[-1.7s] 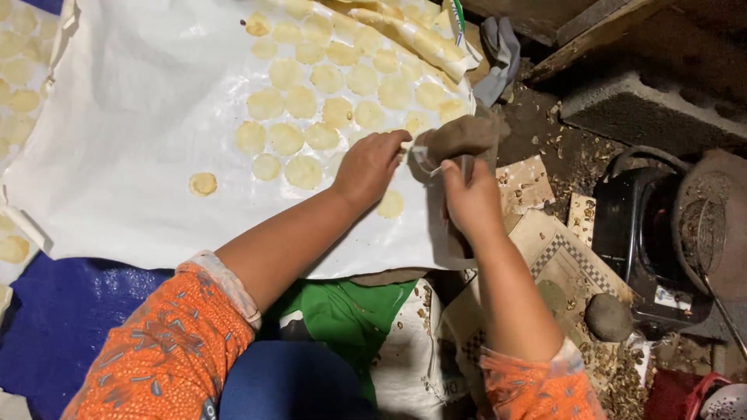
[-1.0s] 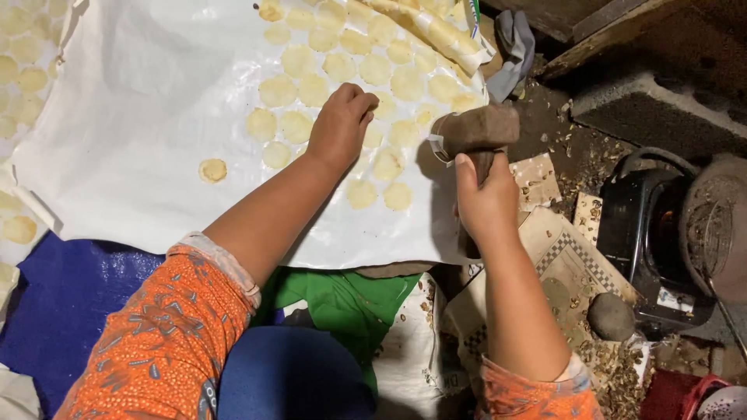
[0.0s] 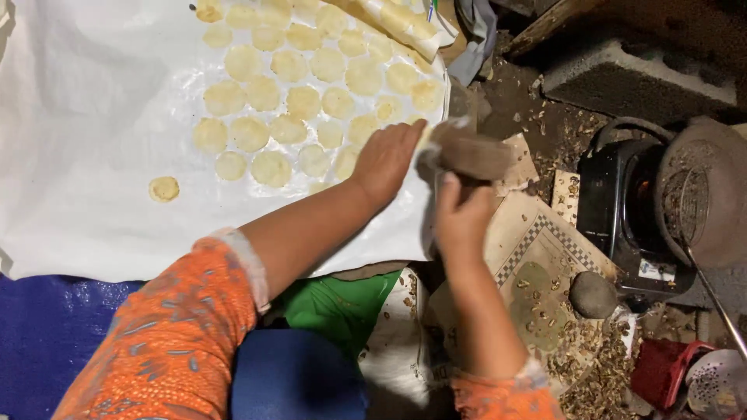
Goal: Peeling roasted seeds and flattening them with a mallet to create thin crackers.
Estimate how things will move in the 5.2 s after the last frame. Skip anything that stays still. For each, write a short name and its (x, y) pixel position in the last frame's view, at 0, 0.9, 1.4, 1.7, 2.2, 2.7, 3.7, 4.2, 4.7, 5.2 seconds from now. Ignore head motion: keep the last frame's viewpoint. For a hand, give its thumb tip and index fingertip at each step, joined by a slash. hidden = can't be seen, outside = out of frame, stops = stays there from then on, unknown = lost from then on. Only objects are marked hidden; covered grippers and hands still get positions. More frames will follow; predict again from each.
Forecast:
mallet with brown handle: (469, 173) (454, 170) (390, 171) (437, 167) stops
wire skimmer with metal handle: (689, 251) (689, 251) (689, 251) (689, 251) (689, 251) (657, 251) (595, 312) (676, 404) (642, 407) (642, 407)
perforated spatula with wooden handle: (718, 385) (718, 385) (718, 385) (718, 385) (718, 385) (718, 385) (718, 385) (718, 385) (710, 367) (674, 240)
beige mat with checkered border: (537, 286) (537, 286) (537, 286) (568, 324) (544, 306) (502, 285) stops
white plastic sheet with crackers: (210, 134) (227, 129) (246, 111) (309, 90) stops
left hand: (413, 148)/(424, 122) (319, 138)/(290, 78) (325, 118)/(293, 57) (308, 156)/(288, 62) (457, 293)/(500, 280) (512, 357)/(525, 355) (502, 288)/(522, 228) (504, 279)/(511, 269) (496, 280)/(508, 262) (497, 283)/(508, 264)
right hand: (437, 167)/(458, 183) (442, 179)/(459, 178) (374, 185)/(400, 174) (493, 232)/(484, 227) (566, 267)/(567, 267) (650, 308)/(637, 293) outside/(614, 405) outside/(619, 418) (604, 384)/(605, 377) (639, 293)/(640, 282)

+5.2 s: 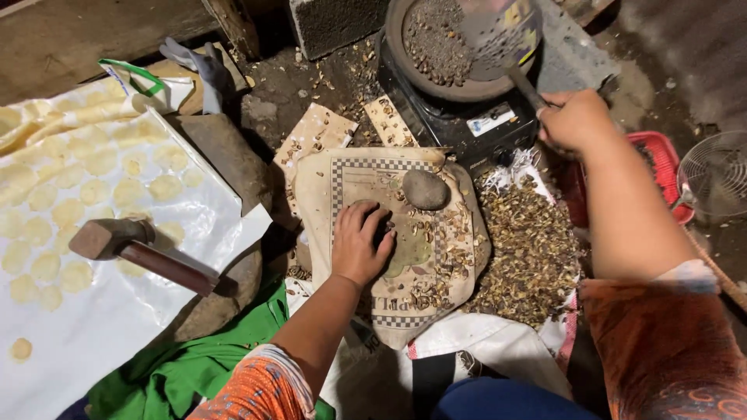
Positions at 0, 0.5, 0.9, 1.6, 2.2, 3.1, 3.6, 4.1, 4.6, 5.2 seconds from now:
round grey stone: (425, 189) (425, 189) (425, 189) (415, 192) (391, 243) (388, 215) (390, 217) (381, 222) (387, 218) (384, 214)
perforated spatula with wooden handle: (504, 52) (490, 41) (495, 28) (460, 77) stops
left hand: (394, 233)/(387, 211) (390, 235)/(383, 213) (389, 235)/(381, 214) (389, 230)/(385, 222) (385, 230)/(382, 218) (380, 232)/(375, 217) (382, 227)/(376, 215) (380, 231)/(371, 210) (378, 223)/(374, 213) (376, 230)/(366, 216)
right hand: (545, 115)/(542, 103) (507, 127)/(513, 106) (524, 111)/(531, 89) (416, 213)/(409, 175) (403, 253)/(400, 229) (397, 226)/(397, 198) (398, 226)/(396, 198) (394, 229)/(390, 203) (395, 224)/(396, 199) (391, 217)/(395, 191)

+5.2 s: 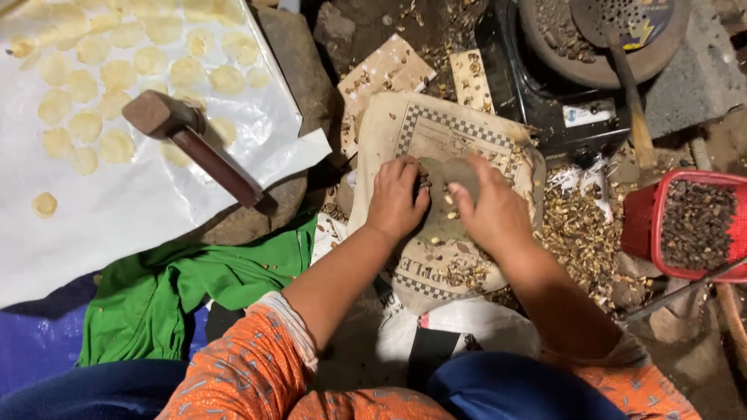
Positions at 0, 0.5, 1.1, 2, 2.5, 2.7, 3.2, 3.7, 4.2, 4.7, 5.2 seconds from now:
round grey stone: (462, 178) (463, 185) (449, 184) (468, 193) (459, 183) (461, 178) (469, 183) (454, 178) (452, 179) (438, 186) (451, 175)
left hand: (425, 193)/(419, 175) (436, 189)/(428, 179) (419, 193)/(419, 176) (432, 190)/(437, 184) (430, 184)/(437, 168) (427, 184)/(436, 170) (434, 183)/(434, 178) (427, 193)/(425, 170) (424, 187)/(423, 178) (420, 190)/(418, 171) (420, 185)/(419, 178)
right hand: (454, 184)/(464, 158) (458, 196)/(464, 170) (441, 192)/(452, 170) (469, 205)/(469, 178) (462, 197)/(466, 168) (457, 184)/(467, 163) (461, 193)/(474, 167) (445, 187)/(457, 159) (445, 188)/(457, 164) (437, 203)/(438, 176) (446, 186)/(458, 164)

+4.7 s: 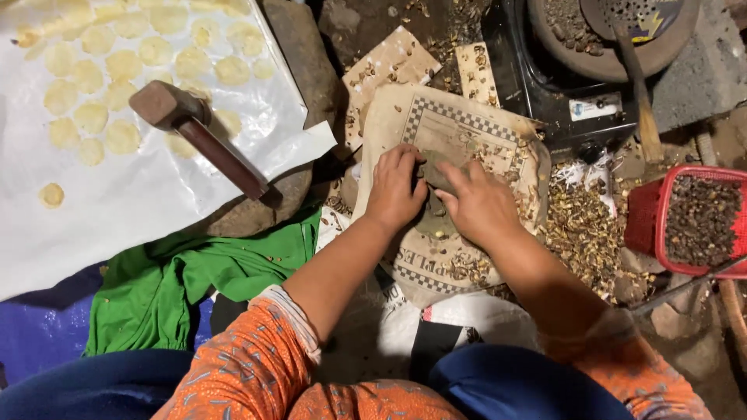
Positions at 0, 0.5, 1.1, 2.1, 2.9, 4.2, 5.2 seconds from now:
round grey stone: (442, 177) (455, 169) (463, 165) (450, 173) (484, 181) (473, 161) (514, 172)
left hand: (424, 182)/(422, 163) (424, 177)/(423, 170) (423, 181)/(421, 170) (423, 178)/(422, 165) (441, 207)/(446, 204) (435, 173)/(435, 159) (433, 247)/(435, 237)
right hand: (441, 195)/(442, 167) (450, 178)/(462, 156) (457, 167)/(471, 144) (441, 183)/(450, 154) (477, 188)/(490, 165) (461, 166)/(476, 148) (444, 200)/(451, 192)

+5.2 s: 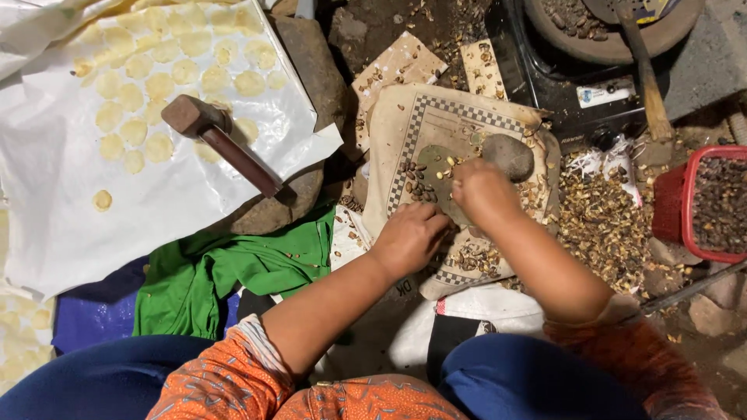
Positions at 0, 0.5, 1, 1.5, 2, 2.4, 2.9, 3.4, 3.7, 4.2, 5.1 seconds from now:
mallet with brown handle: (216, 138) (216, 138) (216, 138) (216, 138) (216, 138) (216, 138) (216, 138) (216, 138) (216, 138) (216, 138) (248, 131)
handful of peeled pale seeds: (455, 191) (455, 191) (455, 191) (455, 191) (455, 191) (455, 191) (465, 176) (458, 157) (445, 176) (419, 194) (110, 155)
left hand: (443, 236)/(444, 226) (436, 218)/(443, 214) (450, 183)/(447, 178) (442, 190)/(444, 188) (429, 191)/(438, 201) (433, 187)/(443, 195) (437, 202)/(426, 208) (448, 235)/(451, 228) (444, 226)/(449, 223) (413, 172)/(435, 169) (118, 122)/(147, 123)
right hand: (456, 191)/(462, 182) (481, 188)/(483, 186) (455, 201)/(457, 185) (472, 196)/(460, 188) (477, 209)/(468, 197) (462, 210)/(462, 200) (455, 183)/(455, 179) (452, 164)/(458, 153) (440, 181)/(444, 174) (459, 179)/(442, 163) (249, 146)/(275, 126)

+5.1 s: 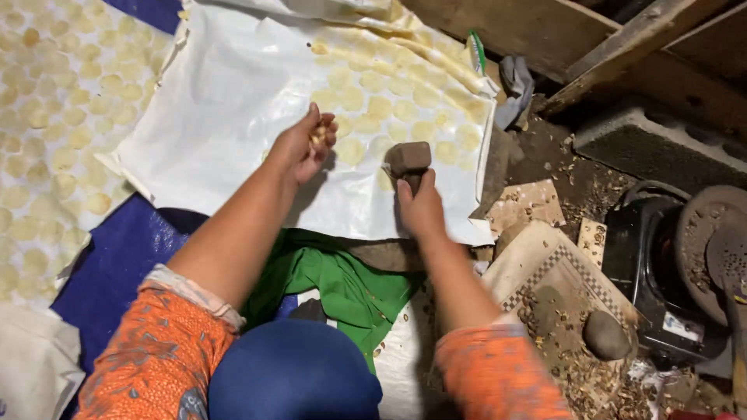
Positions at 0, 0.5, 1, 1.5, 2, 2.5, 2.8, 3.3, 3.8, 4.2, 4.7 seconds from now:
mallet with brown handle: (411, 173) (465, 173) (457, 159) (486, 124) (453, 148) (446, 172) (513, 138) (481, 175) (512, 155) (473, 180) (482, 169)
handful of peeled pale seeds: (316, 139) (324, 138) (332, 137) (341, 136) stops
left hand: (311, 104)/(330, 117) (421, 160)/(421, 159) (390, 146)/(389, 138) (429, 157)/(436, 144) (370, 152)/(373, 147) (388, 154)/(381, 148) (449, 186)/(445, 179) (366, 154)/(368, 151) (444, 189)/(450, 174) (363, 155)/(363, 146) (428, 188)/(422, 188)
right hand: (399, 182)/(419, 175) (459, 185)/(475, 195) (449, 172)/(467, 181) (471, 143)/(487, 155) (444, 162)/(465, 169) (438, 183)/(460, 185) (513, 164)/(523, 161) (472, 186)/(491, 194) (504, 173)/(509, 184) (464, 189)/(483, 198) (471, 183)/(489, 191)

